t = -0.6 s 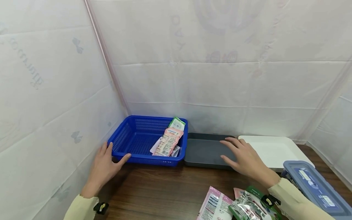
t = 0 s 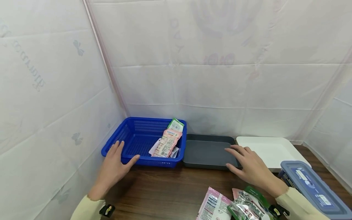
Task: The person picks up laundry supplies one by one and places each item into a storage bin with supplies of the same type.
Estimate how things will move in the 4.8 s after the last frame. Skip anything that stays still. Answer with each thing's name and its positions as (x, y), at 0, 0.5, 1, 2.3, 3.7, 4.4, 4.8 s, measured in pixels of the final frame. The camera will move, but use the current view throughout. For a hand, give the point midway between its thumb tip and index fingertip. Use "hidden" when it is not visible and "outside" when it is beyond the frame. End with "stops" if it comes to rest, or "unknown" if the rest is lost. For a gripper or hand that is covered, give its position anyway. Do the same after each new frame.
left hand: (126, 149) (146, 148) (167, 151) (200, 164) (199, 169) stops
right hand: (222, 158) (226, 163) (229, 168) (233, 180) (242, 200) stops

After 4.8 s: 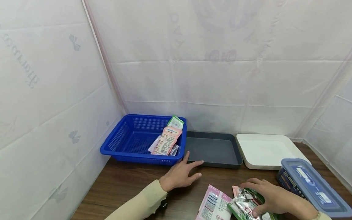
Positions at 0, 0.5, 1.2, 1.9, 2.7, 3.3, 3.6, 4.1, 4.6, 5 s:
green and silver detergent pouch: (249, 207) (249, 207) (248, 206) (253, 205) (256, 200) (258, 198) (259, 196) (260, 188) (253, 177) (248, 170)
right hand: (242, 201) (242, 201) (242, 201) (244, 193) (248, 188) (249, 186) (249, 184) (249, 176) (244, 166) (240, 160)

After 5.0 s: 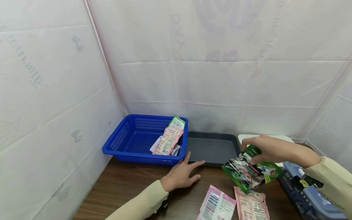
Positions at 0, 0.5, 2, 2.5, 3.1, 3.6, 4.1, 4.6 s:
green and silver detergent pouch: (250, 170) (245, 164) (237, 159) (235, 158) (231, 155) (229, 152) (226, 148) (223, 146)
right hand: (241, 160) (236, 153) (229, 148) (228, 147) (224, 144) (223, 142) (221, 138) (219, 135)

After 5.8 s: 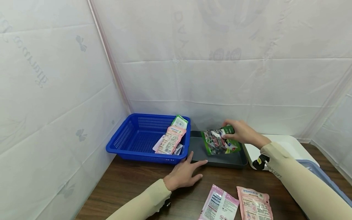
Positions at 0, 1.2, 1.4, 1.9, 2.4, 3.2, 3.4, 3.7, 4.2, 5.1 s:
green and silver detergent pouch: (220, 141) (218, 140) (218, 141) (219, 142) (218, 145) (216, 148) stops
right hand: (219, 133) (219, 134) (220, 135) (221, 136) (222, 139) (220, 143) stops

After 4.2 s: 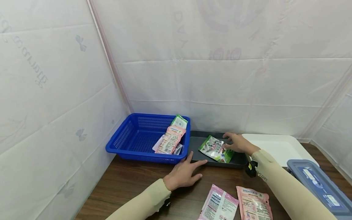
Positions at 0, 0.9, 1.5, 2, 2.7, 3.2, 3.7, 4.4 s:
right hand: (219, 142) (218, 144) (218, 151) (218, 156) (220, 164) (223, 170) (225, 177) (228, 185)

